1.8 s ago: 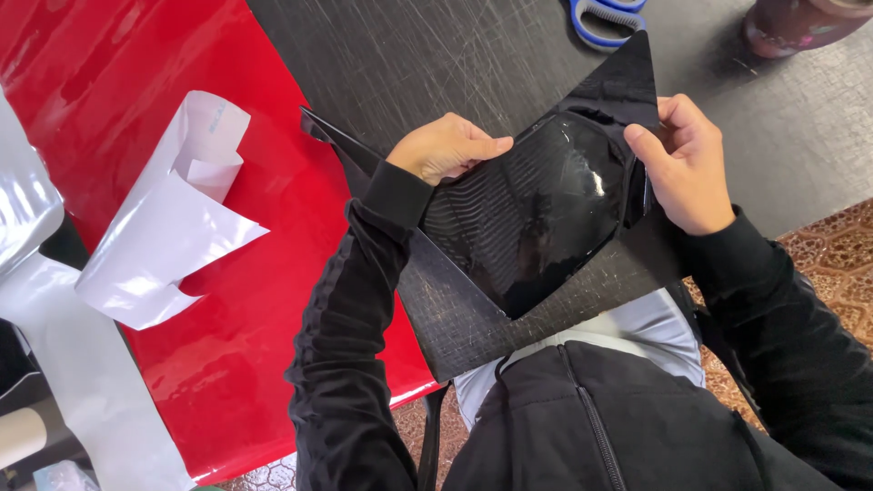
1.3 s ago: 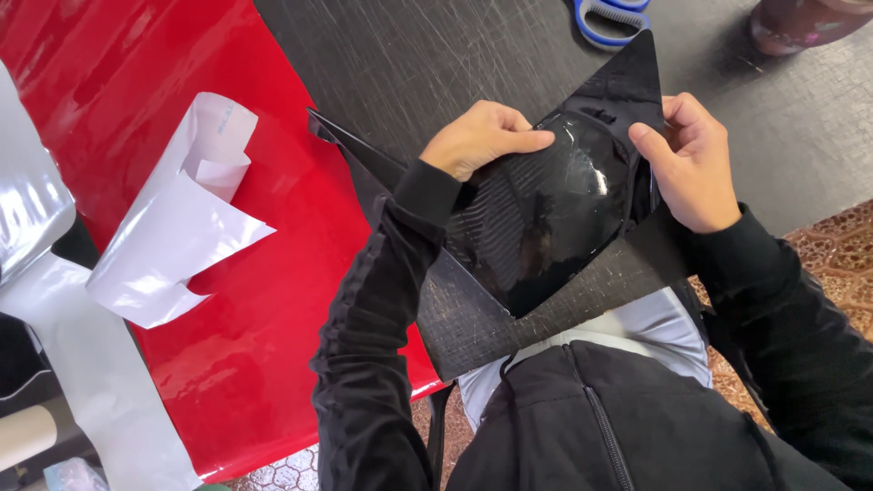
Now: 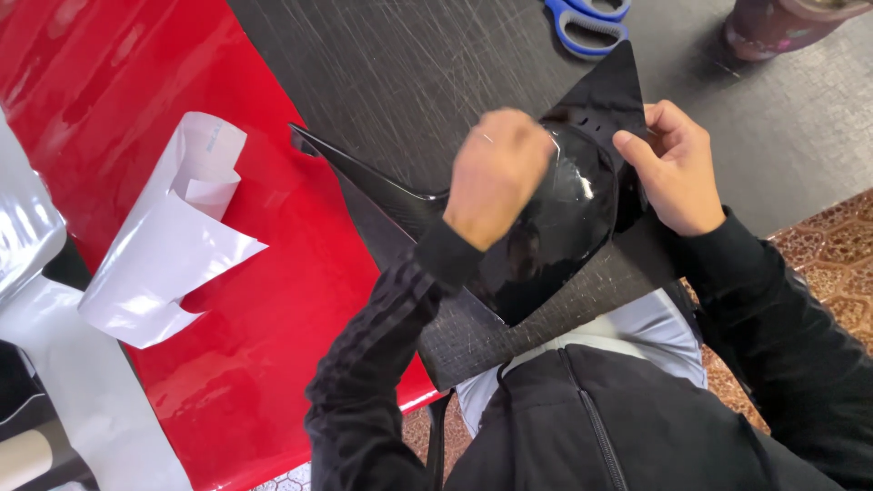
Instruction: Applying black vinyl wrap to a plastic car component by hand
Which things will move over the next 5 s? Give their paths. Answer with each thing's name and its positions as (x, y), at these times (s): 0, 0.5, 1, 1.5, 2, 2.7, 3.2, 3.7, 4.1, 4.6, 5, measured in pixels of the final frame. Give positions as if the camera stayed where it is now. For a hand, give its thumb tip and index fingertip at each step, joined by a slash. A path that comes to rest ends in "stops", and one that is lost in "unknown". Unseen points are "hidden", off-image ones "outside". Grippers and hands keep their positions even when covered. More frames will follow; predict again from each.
left hand: (537, 148)/(536, 152) (571, 182)/(570, 151) (575, 186)/(552, 127) (556, 162)/(562, 150) (542, 146)/(500, 105) (582, 210)/(588, 169) (570, 196)/(566, 176) (586, 204)/(585, 180) (602, 236)/(588, 213) (597, 218)/(590, 214) (569, 177)/(559, 154)

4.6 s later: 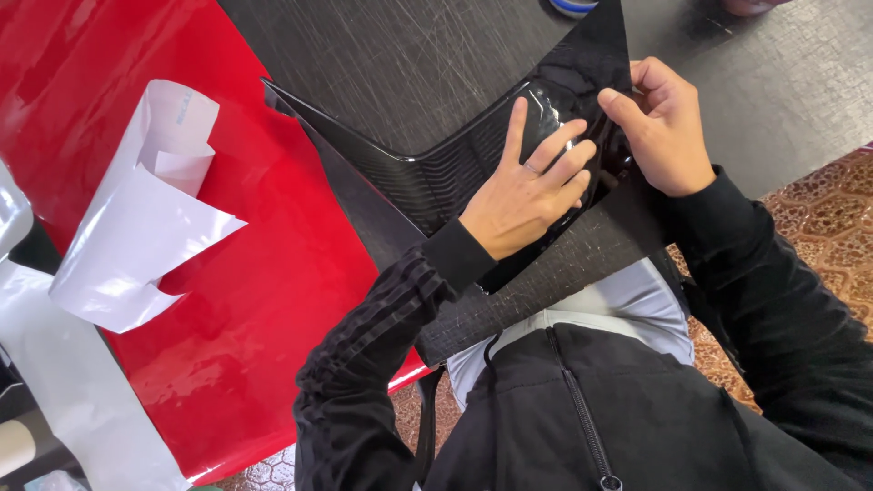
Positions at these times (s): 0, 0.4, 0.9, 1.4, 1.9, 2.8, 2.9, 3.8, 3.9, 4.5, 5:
black plastic panel with glossy vinyl wrap: (529, 177) (538, 186) (533, 174) (549, 125) (532, 219) (551, 250) (566, 249) (624, 270) (625, 277) (550, 285) (537, 270)
left hand: (583, 183)/(576, 178) (554, 139)/(544, 115) (547, 116)/(515, 63) (554, 35)/(528, 19) (502, 167)/(425, 96) (524, 205)/(430, 126) (551, 209)/(450, 119) (602, 238)/(512, 160) (590, 255)/(505, 174) (514, 256)/(425, 188) (500, 247)/(422, 194)
right hand: (604, 95)/(617, 98) (602, 95)/(615, 97) (616, 172)/(655, 120) (592, 151)/(614, 111) (569, 150)/(582, 132) (610, 199)/(607, 155) (606, 204)/(620, 146) (696, 213)/(659, 185) (705, 219)/(665, 208) (573, 233)/(572, 176) (563, 218)/(553, 172)

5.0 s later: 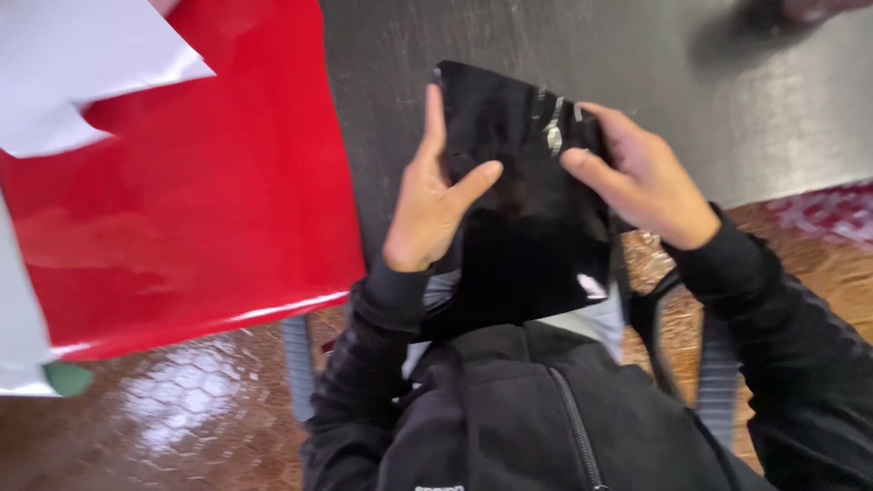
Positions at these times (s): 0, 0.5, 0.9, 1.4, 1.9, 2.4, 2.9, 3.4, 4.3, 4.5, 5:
black plastic panel with glossy vinyl wrap: (524, 205) (542, 204) (558, 227) (585, 221) (590, 211) (592, 210) (594, 205) (582, 203) (580, 204) (586, 203) (588, 202)
left hand: (498, 163)/(432, 84) (519, 164)/(454, 96) (524, 196)/(476, 149) (533, 153)/(523, 170) (526, 167)/(529, 178) (535, 162)/(528, 177) (531, 165)/(527, 169) (538, 152)/(531, 158) (530, 150)/(521, 157) stops
right hand: (568, 156)/(571, 110) (587, 177)/(609, 104) (595, 202)/(629, 133) (634, 136)/(646, 140) (657, 148)/(661, 154) (620, 163)/(632, 115) (690, 173)/(672, 147) (591, 202)/(595, 164) (610, 189)/(607, 157) (659, 176)/(656, 151) (647, 198)/(641, 169)

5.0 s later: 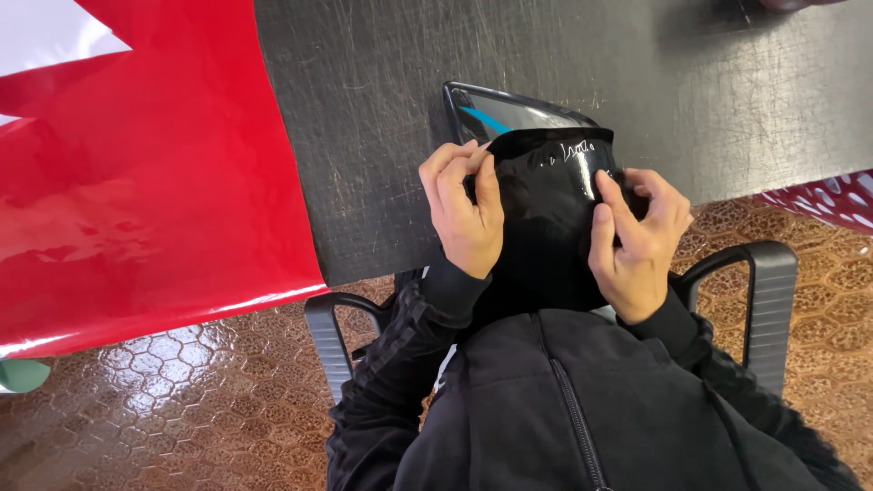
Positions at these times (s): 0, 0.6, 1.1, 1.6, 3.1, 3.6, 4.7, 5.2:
black plastic panel with glossy vinyl wrap: (543, 211) (545, 216) (525, 216) (529, 211) (520, 210) (517, 208) (520, 210) (524, 213)
left hand: (485, 157)/(473, 165) (483, 149)/(476, 158) (477, 134)/(474, 133) (479, 129)/(468, 136) (479, 128)/(466, 138) (477, 125)/(464, 135) (472, 118)/(458, 126) (473, 118)/(460, 128)
right hand: (603, 206)/(600, 173) (626, 205)/(625, 167) (507, 206)/(498, 176) (573, 174)/(565, 146) (524, 168)/(526, 160) (521, 164)/(527, 161) (496, 173)/(494, 158) (500, 191)/(495, 174)

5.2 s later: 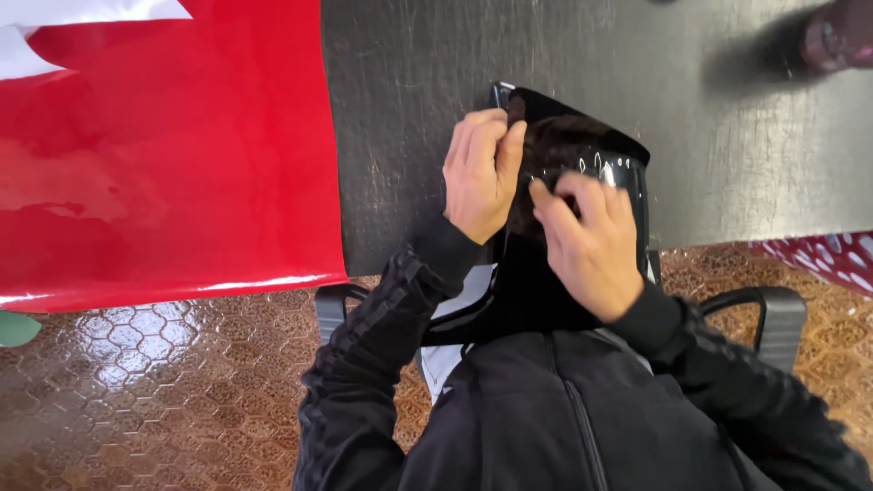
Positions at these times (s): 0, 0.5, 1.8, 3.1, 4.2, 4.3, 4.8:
left hand: (524, 129)/(508, 137) (511, 115)/(496, 143) (504, 108)/(488, 144) (514, 121)/(515, 135) (531, 149)/(546, 149) (533, 149)/(544, 149) (556, 156)/(547, 153)
right hand: (539, 203)/(536, 186) (551, 209)/(535, 194) (534, 200)/(517, 180) (604, 160)/(614, 122) (605, 165)/(689, 107) (594, 192)/(678, 65) (588, 169)/(601, 123)

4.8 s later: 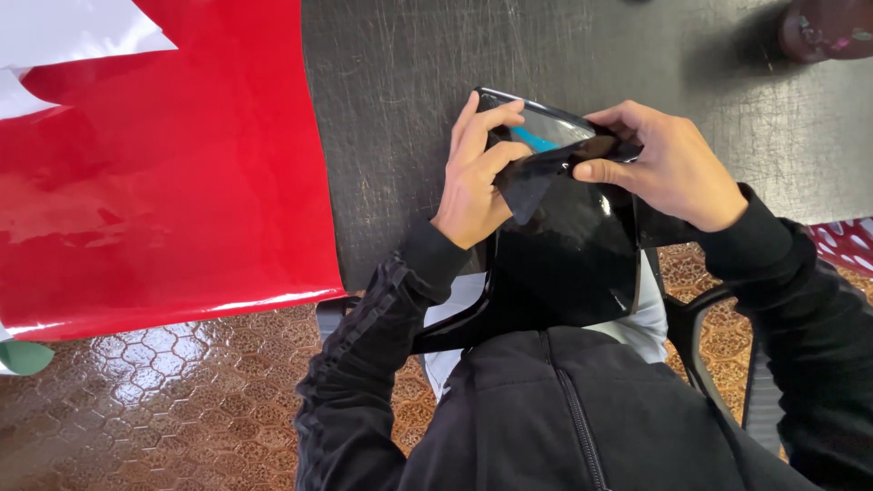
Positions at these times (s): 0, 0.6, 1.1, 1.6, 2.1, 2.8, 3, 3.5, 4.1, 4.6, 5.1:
left hand: (541, 165)/(532, 163) (537, 143)/(522, 151) (535, 142)/(521, 143) (535, 141)/(520, 143) (537, 144)/(523, 143) (537, 148)/(523, 155) (536, 150)/(523, 159) (527, 147)/(514, 163) (532, 144)/(518, 151) (539, 139)/(520, 145) (508, 132)/(512, 149)
right hand: (574, 176)/(585, 128) (565, 168)/(591, 128) (594, 198)/(616, 140) (589, 190)/(612, 145) (624, 163)/(609, 141) (625, 188)/(622, 161) (638, 170)/(624, 159) (627, 199)/(641, 196) (644, 199)/(633, 190) (643, 196)/(666, 153) unknown

